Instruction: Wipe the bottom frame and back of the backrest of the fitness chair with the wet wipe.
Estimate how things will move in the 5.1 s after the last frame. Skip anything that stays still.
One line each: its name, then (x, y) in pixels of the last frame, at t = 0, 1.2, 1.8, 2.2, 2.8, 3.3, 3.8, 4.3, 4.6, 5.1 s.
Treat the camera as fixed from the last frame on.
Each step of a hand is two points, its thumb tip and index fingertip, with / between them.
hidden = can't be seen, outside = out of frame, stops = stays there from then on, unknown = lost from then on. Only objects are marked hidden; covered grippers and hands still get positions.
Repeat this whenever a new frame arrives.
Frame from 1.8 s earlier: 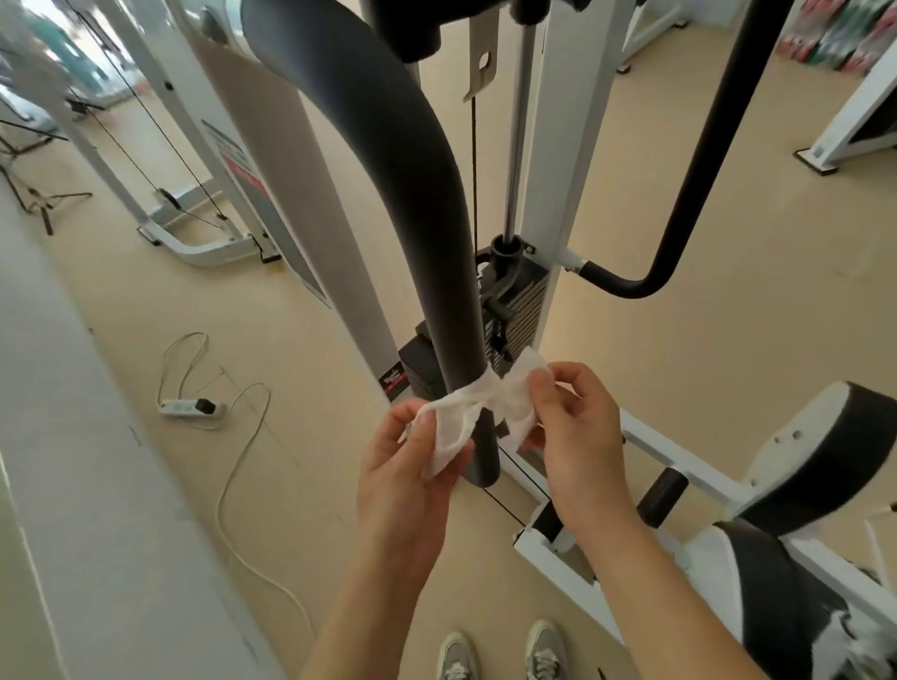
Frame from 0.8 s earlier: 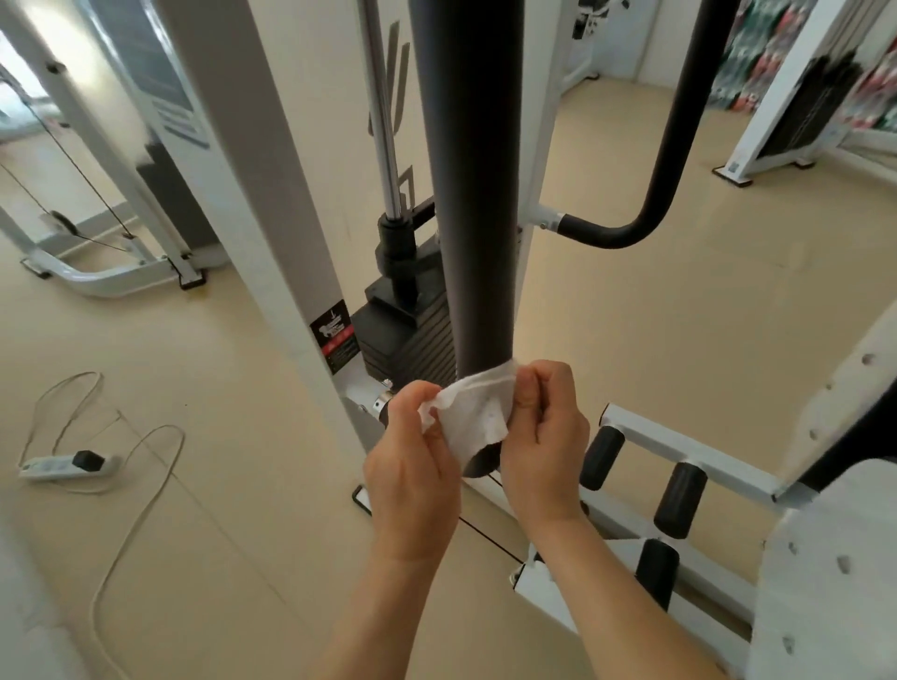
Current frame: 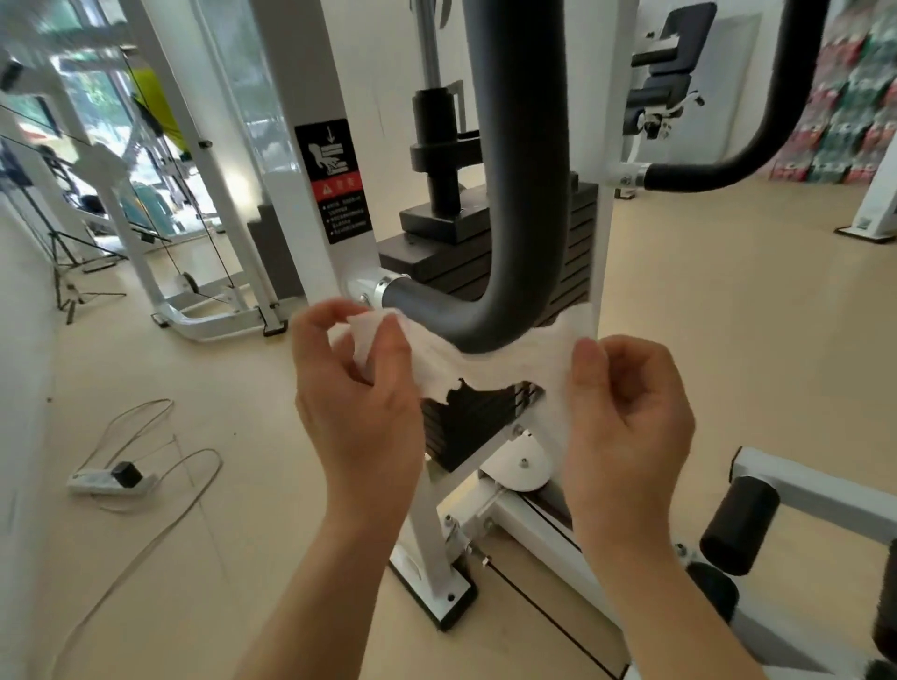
white wet wipe: (476, 367) outside outside outside outside outside hidden hidden hidden hidden
left hand: (395, 305)/(379, 307) outside outside outside outside outside unknown
right hand: (573, 344)/(574, 355) outside outside outside outside outside unknown

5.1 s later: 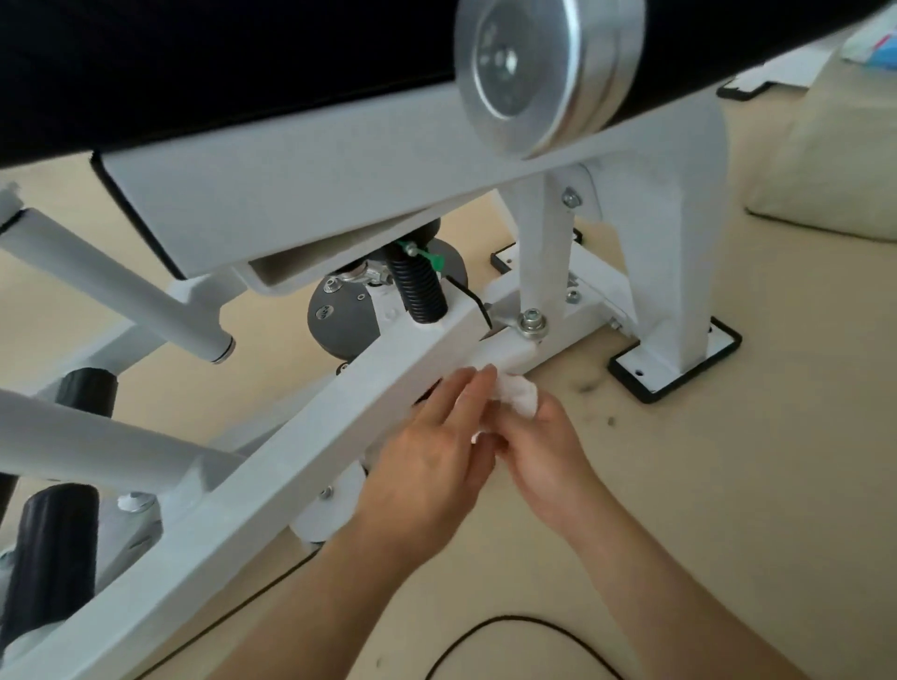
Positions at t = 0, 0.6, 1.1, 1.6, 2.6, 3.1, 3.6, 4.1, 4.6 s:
white wet wipe: (510, 393) (508, 357) (474, 364) (463, 399) (467, 437) (465, 416) (463, 392) (422, 454) (350, 476)
left hand: (483, 437)/(492, 380) (467, 401)/(478, 366) (468, 419)/(472, 345) (452, 439)/(467, 393) (460, 452)/(471, 428) (485, 431)/(489, 414) (458, 413)/(464, 385) (401, 474)/(413, 464) (339, 545)/(354, 494)
right hand: (470, 404)/(459, 394) (531, 339)/(530, 341) (498, 380)/(486, 345) (456, 406)/(451, 407) (475, 437)/(480, 422) (464, 462)/(488, 406) (465, 450)/(468, 399) (433, 505)/(418, 470) (349, 528)/(349, 462)

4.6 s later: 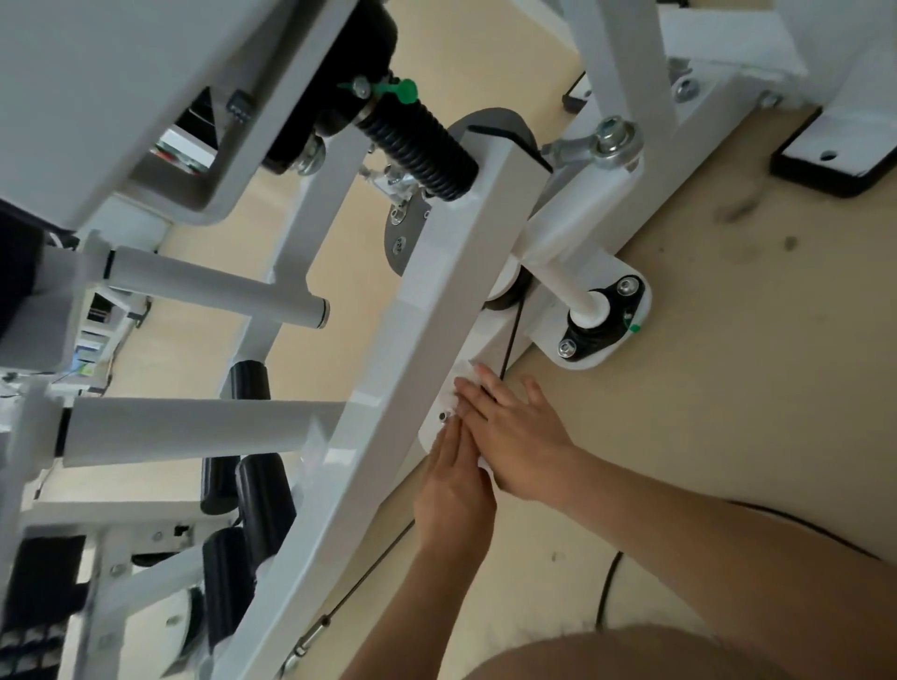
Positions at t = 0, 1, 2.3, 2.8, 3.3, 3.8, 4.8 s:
white wet wipe: (464, 397) (460, 414) (581, 349) (638, 313) (638, 282) (629, 284) (641, 282)
left hand: (473, 463)/(473, 413) (461, 487)/(472, 428) (562, 374)/(570, 359) (619, 332)/(614, 330) (607, 340)/(623, 294) (600, 338)/(613, 306) (608, 358)/(621, 327)
right hand: (478, 445)/(459, 384) (495, 452)/(462, 408) (622, 341)/(608, 333) (645, 323)/(652, 293) (651, 303)/(654, 307) (622, 269)/(603, 276) (646, 296)/(641, 298)

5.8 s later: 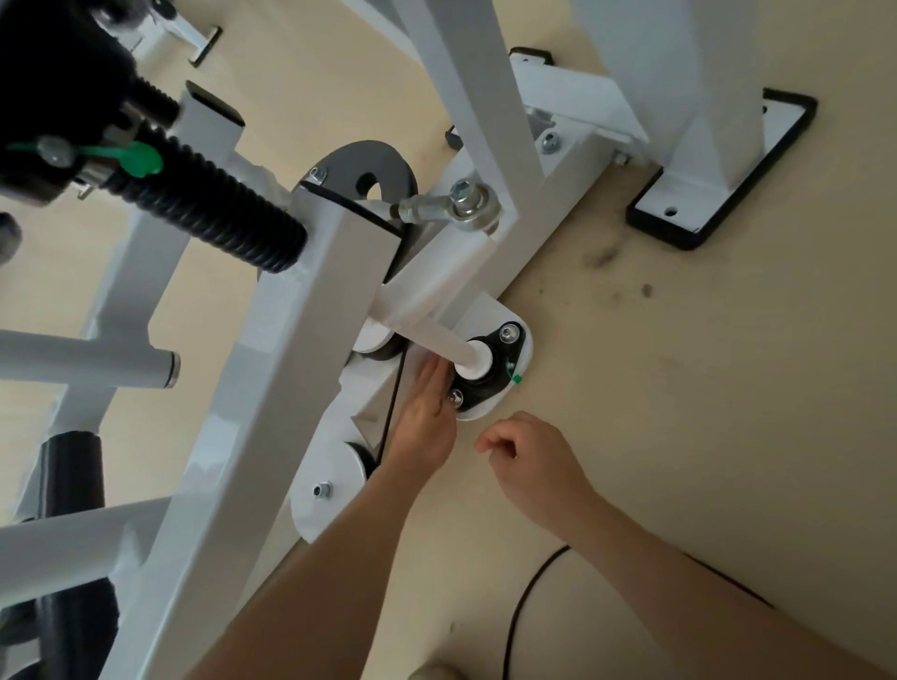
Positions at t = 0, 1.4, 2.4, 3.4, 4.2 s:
white wet wipe: hidden (521, 353) (402, 319) (796, 118) outside
left hand: (442, 398)/(448, 351) (490, 405)/(518, 356) (330, 357)/(340, 363) (657, 68)/(704, 87) outside
right hand: (499, 446)/(476, 447) (522, 359)/(512, 355) (415, 292)/(413, 289) outside outside

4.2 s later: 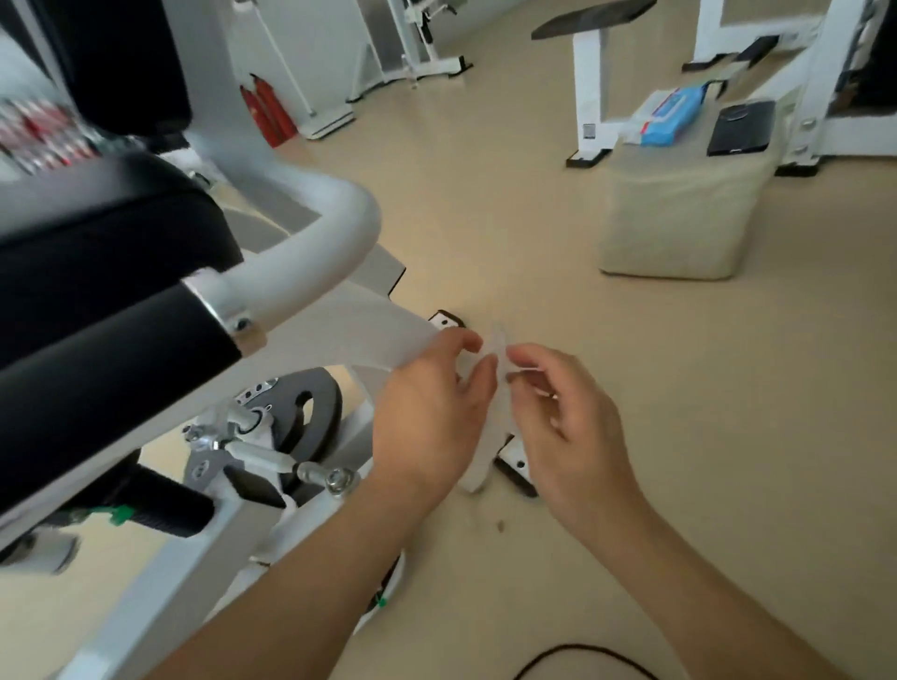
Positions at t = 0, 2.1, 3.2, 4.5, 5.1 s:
white wet wipe: (491, 407) (538, 401) (484, 322) (302, 244) (350, 231)
left hand: (484, 349)/(480, 337) (506, 391)/(496, 387) (507, 361)/(500, 359) (213, 150)/(262, 114) (169, 219)/(199, 274)
right hand: (510, 376)/(497, 350) (546, 456)/(531, 397) (493, 390)/(474, 366) (292, 282)/(276, 272) (252, 183)/(323, 261)

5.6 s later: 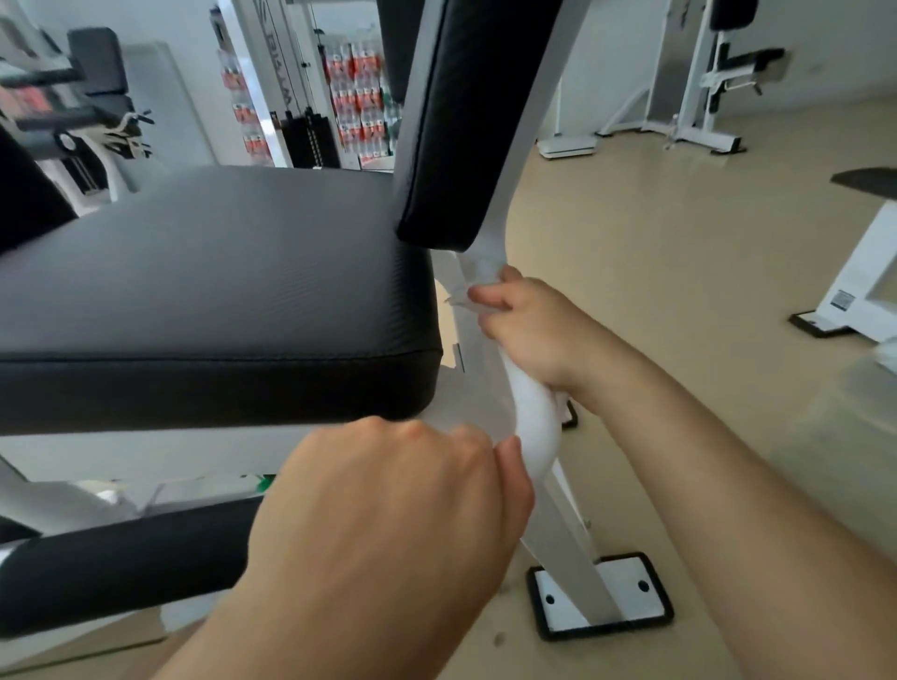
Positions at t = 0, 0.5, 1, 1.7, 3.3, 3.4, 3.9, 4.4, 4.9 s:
white wet wipe: (471, 299) (527, 377) (528, 540) (532, 453) (622, 557) (628, 560) outside outside outside
left hand: (502, 440)/(446, 512) (523, 484)/(472, 508) (499, 549)/(517, 559) (553, 560)/(566, 548) unknown
right hand: (489, 324)/(457, 315) (521, 399)/(482, 363) (486, 524)/(449, 457) (539, 516)/(542, 460) (651, 628)/(643, 583) (658, 632)/(650, 586) outside outside outside

